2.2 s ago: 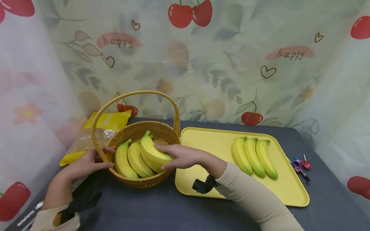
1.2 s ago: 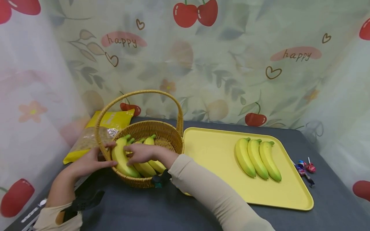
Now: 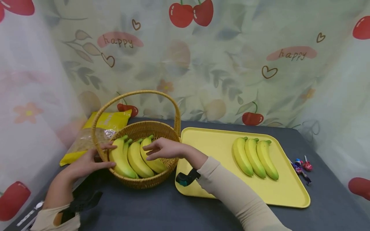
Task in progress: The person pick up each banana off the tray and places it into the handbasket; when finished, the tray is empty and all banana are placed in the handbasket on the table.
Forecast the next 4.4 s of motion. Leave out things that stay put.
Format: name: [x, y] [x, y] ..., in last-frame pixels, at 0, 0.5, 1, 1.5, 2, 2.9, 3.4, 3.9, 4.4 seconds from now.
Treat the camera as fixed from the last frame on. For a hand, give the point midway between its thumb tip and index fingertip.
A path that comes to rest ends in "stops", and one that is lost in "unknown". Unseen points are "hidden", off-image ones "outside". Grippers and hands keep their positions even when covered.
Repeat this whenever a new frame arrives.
yellow banana: [240, 157] [240, 157] [240, 157] [240, 157] [240, 155] [231, 152] [230, 152] [224, 150] [222, 149]
right hand: [147, 152] [171, 150] [195, 152] [221, 149] [236, 144] [230, 153] [229, 153] [223, 152] [220, 151]

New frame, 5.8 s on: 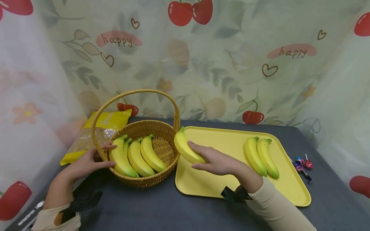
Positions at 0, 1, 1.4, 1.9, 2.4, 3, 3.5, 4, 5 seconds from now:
yellow banana: [185, 148] [143, 146] [134, 148] [130, 155] stops
right hand: [189, 152] [148, 146] [137, 147] [140, 148] [140, 150] [138, 147] [159, 141] [187, 142] [234, 142]

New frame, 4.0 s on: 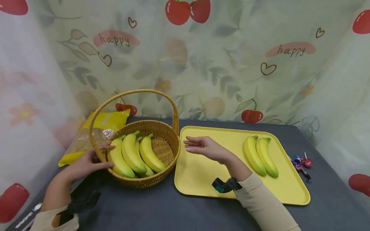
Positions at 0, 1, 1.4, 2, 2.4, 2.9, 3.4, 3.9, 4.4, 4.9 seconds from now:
yellow banana: [251, 155] [251, 155] [251, 155] [246, 154] [240, 150] [238, 151] [235, 151] [232, 150] [225, 149] [213, 147]
right hand: [186, 142] [233, 141] [246, 139] [245, 145] [239, 150] [237, 151] [235, 153] [232, 153] [226, 152] [217, 152]

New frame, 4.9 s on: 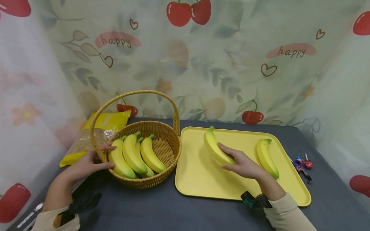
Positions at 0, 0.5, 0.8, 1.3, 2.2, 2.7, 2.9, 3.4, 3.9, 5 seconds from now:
yellow banana: [214, 148] [193, 150] [177, 149] [154, 143] [143, 150] stops
right hand: [218, 153] [200, 155] [185, 152] [159, 145] [147, 145] [147, 145] [149, 145] [165, 138] [194, 141] [260, 144]

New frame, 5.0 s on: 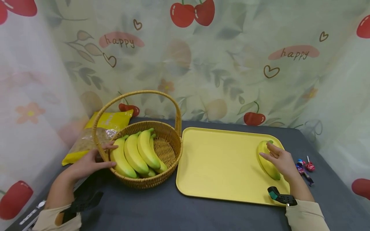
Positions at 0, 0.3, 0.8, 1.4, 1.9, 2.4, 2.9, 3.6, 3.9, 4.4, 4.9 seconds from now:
yellow banana: [265, 160] [265, 160] [265, 159] [265, 158] [267, 157] [260, 151] [239, 145] [203, 148] [185, 152] [167, 144] [161, 143]
right hand: [261, 145] [266, 149] [266, 152] [263, 154] [264, 154] [257, 149] [239, 147] [207, 151] [191, 155] [172, 145] [163, 142]

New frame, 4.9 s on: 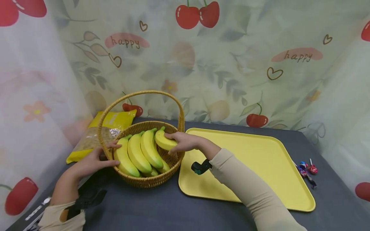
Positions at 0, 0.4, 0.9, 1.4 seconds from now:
right hand: [166, 142] [162, 142] [160, 143] [162, 150]

